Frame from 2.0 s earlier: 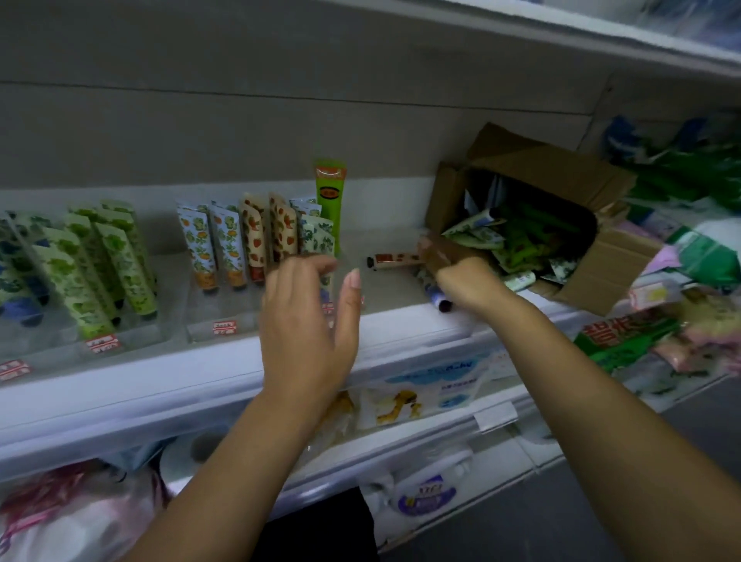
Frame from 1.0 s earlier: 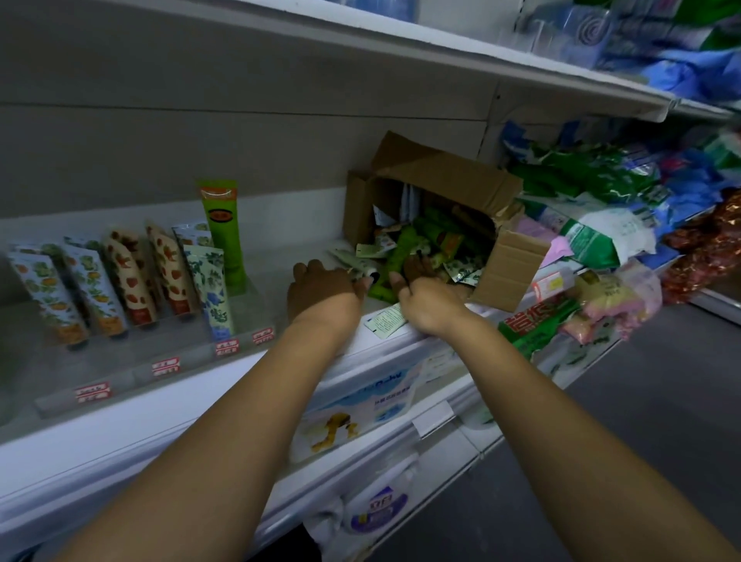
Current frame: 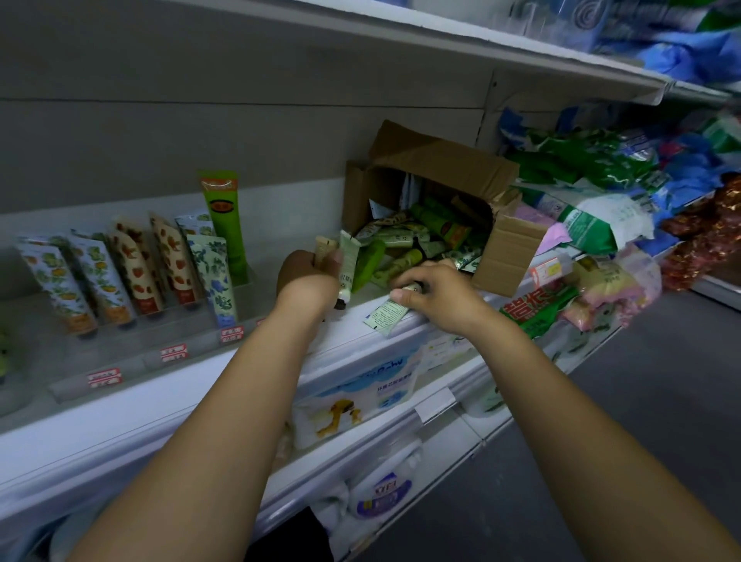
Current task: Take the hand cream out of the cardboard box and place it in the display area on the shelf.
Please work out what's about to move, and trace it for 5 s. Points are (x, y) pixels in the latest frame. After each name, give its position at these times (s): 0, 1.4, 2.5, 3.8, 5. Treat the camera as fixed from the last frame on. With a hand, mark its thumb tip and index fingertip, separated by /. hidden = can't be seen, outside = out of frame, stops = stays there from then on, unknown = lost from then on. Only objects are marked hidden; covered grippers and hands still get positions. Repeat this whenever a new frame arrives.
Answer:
beige strawberry hand cream tube: (324, 255) (134, 455) outside outside outside
blueberry hand cream tube: (346, 268) (146, 441) outside outside outside
blueberry hand cream tube: (391, 311) hidden hidden hidden outside
left hand: (336, 247)/(334, 276) (174, 388)/(182, 395) outside outside outside
right hand: (389, 290)/(391, 285) (252, 395)/(254, 391) outside outside outside

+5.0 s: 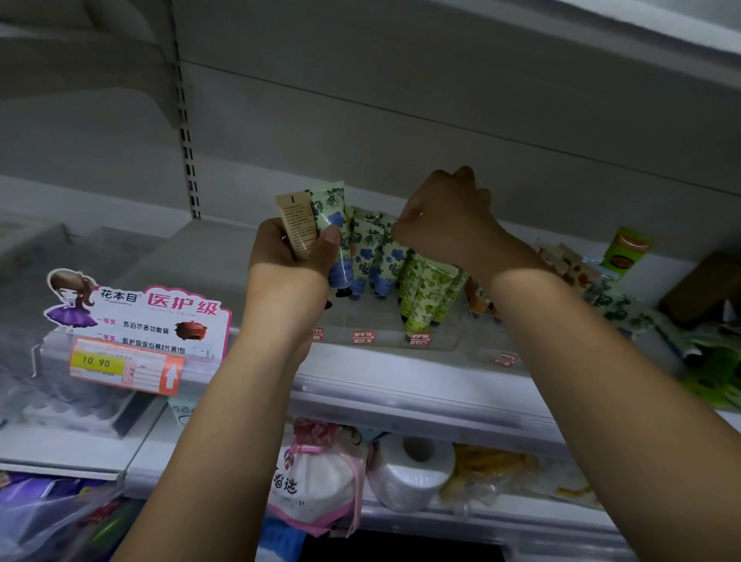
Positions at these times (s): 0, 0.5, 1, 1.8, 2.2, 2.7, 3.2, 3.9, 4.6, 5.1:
beige strawberry hand cream tube: (302, 240) (308, 239) (342, 259) (298, 253) (300, 258) (313, 263) (496, 312) (610, 301) (576, 308) (576, 308)
blueberry hand cream tube: (335, 235) (339, 237) (378, 267) (397, 241) (393, 242) hidden hidden hidden hidden hidden
left hand: (329, 226)/(317, 224) (334, 229)/(324, 226) (378, 261)/(367, 244) (274, 216)/(312, 226) (318, 227)/(308, 230) (336, 233)/(322, 230) (501, 340)/(488, 310) (547, 270)/(547, 282) (546, 289)/(540, 302) (619, 299)/(621, 313)
right hand: (397, 221)/(403, 231) (401, 196)/(404, 206) (383, 210)/(388, 214) (405, 226)/(407, 240) (395, 230)/(405, 244) (388, 199)/(396, 212) (539, 278)/(535, 288) (635, 272)/(647, 284) (594, 273)/(599, 281) outside/(726, 279)

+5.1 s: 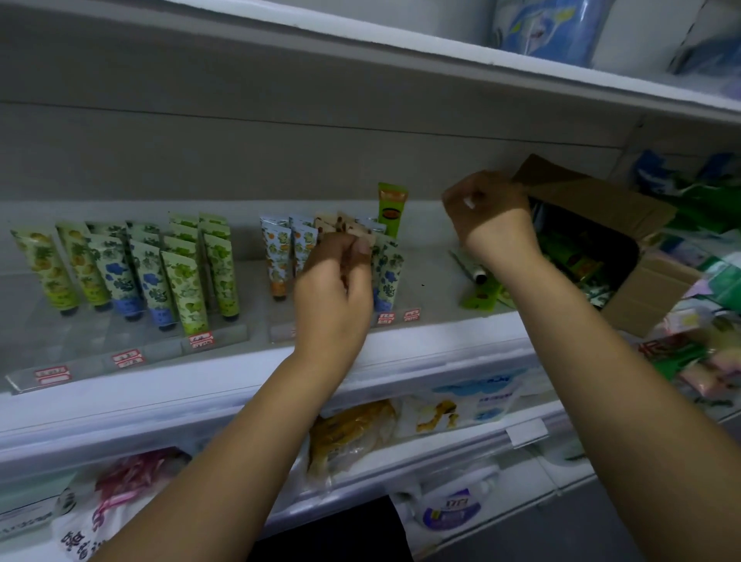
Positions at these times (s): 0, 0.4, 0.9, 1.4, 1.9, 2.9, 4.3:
large bright green tube: (484, 294) (484, 294) (499, 280) (486, 267) (480, 272) (488, 283) (156, 500)
yellow-green pineapple hand cream tube: hidden hidden (535, 292) (535, 292) (513, 309) (563, 256) (186, 455)
yellow-green pineapple hand cream tube: hidden hidden hidden hidden (499, 276) (569, 224) (208, 425)
left hand: (355, 247)/(362, 259) (522, 300)/(498, 291) (467, 278)/(470, 285) (472, 246)/(470, 247) (476, 238)/(461, 236) (480, 230)/(432, 209) (206, 377)/(171, 382)
right hand: (447, 192)/(444, 208) (564, 284)/(563, 284) (549, 270)/(541, 264) (515, 277)/(515, 263) (497, 309)/(492, 282) (601, 231)/(544, 244) (247, 412)/(245, 408)

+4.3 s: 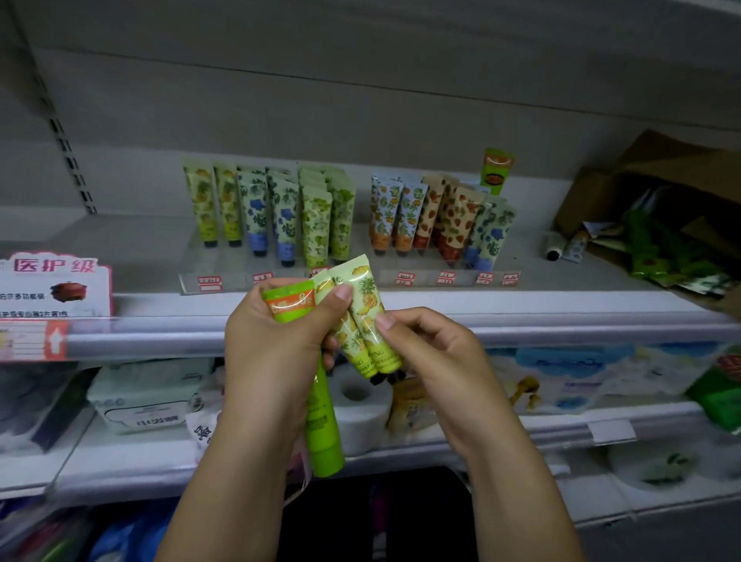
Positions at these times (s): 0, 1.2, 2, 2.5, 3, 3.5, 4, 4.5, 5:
large bright green tube: (310, 377) (85, 249) (60, 261) (69, 267) (134, 260) (147, 269) (134, 264) (117, 267) (125, 263)
yellow-green pineapple hand cream tube: (369, 315) (167, 143) (179, 165) hidden hidden hidden hidden hidden hidden
yellow-green pineapple hand cream tube: (346, 328) (116, 199) (85, 215) (109, 221) (199, 207) (224, 222) (222, 192) (223, 205) (227, 206)
left hand: (349, 285)/(318, 287) (72, 149)/(53, 160) (23, 161)/(18, 180) (60, 163)/(64, 178) (151, 168)/(128, 164) (153, 176)/(130, 180) (84, 178)/(84, 189) (73, 175)/(73, 189) (82, 169)/(80, 185)
right hand: (381, 321)/(374, 322) (215, 172)/(230, 194) (194, 200)/(213, 214) (207, 181)/(205, 175) (189, 219)/(202, 207) (242, 176)/(229, 201) (230, 150)/(230, 165) (221, 169)/(225, 185) (241, 168)/(226, 168)

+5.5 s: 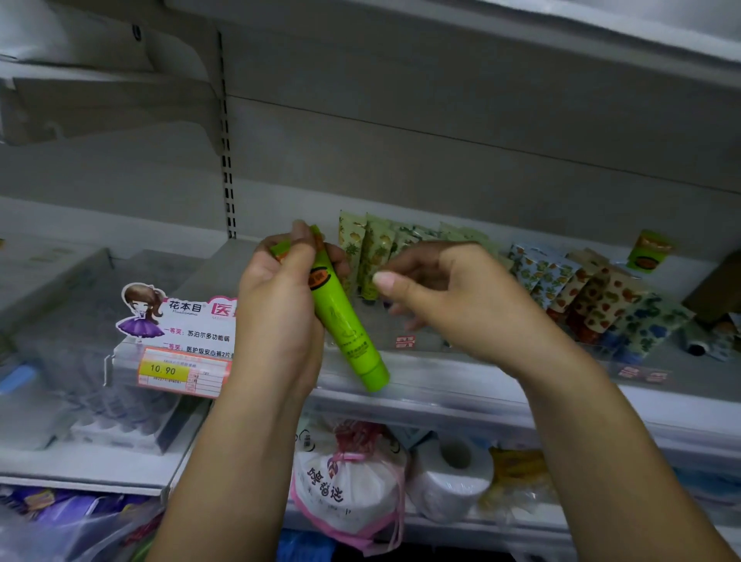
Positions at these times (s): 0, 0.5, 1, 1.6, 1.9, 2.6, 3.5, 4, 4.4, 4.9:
large bright green tube: (336, 311) (575, 364) outside (733, 284) (686, 286) (652, 286) (664, 277) stops
orange-print light blue hand cream tube: hidden (728, 341) (728, 341) (728, 341) (728, 341) (728, 341) hidden hidden outside (651, 511)
blueberry hand cream tube: (695, 338) (695, 338) (695, 338) (695, 338) (695, 338) (695, 338) (719, 367) (720, 350) outside (712, 497)
left hand: (303, 227)/(313, 236) (531, 246)/(543, 264) (659, 313)/(648, 342) (615, 303)/(613, 336) (612, 301)/(604, 332) (617, 302)/(591, 329) (640, 314)/(626, 336) (628, 308)/(615, 333) (694, 330)/(666, 351) (621, 449)/(633, 452)
right hand: (380, 284)/(379, 286) (550, 389)/(542, 375) outside (676, 298)/(698, 295) (646, 301)/(651, 292) (634, 309)/(632, 304) (698, 375)/(700, 354) (685, 358)/(710, 359) outside (679, 475)/(639, 473)

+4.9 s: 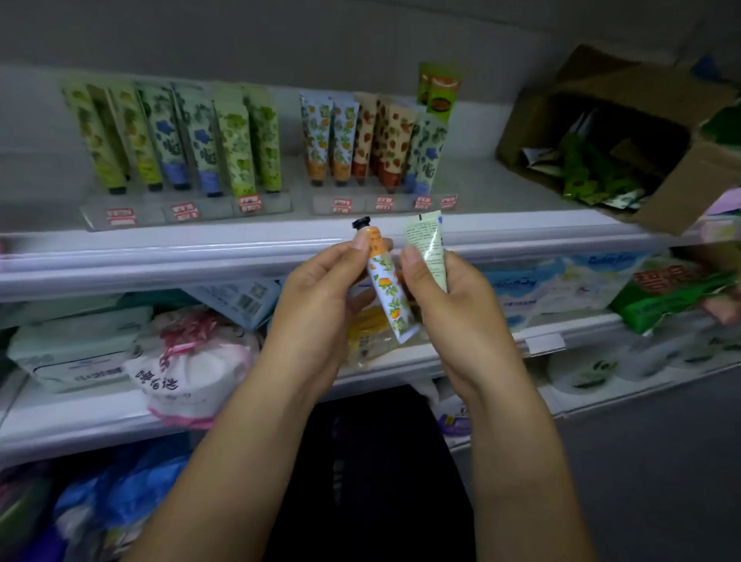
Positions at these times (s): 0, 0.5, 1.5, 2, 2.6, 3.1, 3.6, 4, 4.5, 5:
orange-print light blue hand cream tube: (387, 282) (265, 286) (236, 273) (63, 206) (13, 124) (17, 133) (18, 131) (14, 124) (142, 145) (346, 164)
blueberry hand cream tube: (428, 255) (388, 284) (361, 263) (254, 207) (149, 102) (161, 135) (163, 141) (168, 146) stops
left hand: (365, 241)/(389, 248) (285, 270)/(296, 257) (225, 231)/(240, 250) (31, 176)/(78, 197) outside/(23, 123) outside/(22, 127) outside/(21, 127) outside/(25, 122) (122, 126)/(141, 113) (268, 129)/(293, 146)
right hand: (408, 248)/(389, 261) (384, 260)/(365, 263) (353, 256)/(343, 259) (232, 199)/(246, 200) (138, 85)/(161, 79) (158, 131)/(151, 97) (168, 126)/(162, 95) (157, 107)/(166, 91) (156, 181)/(162, 178) (339, 188)/(344, 175)

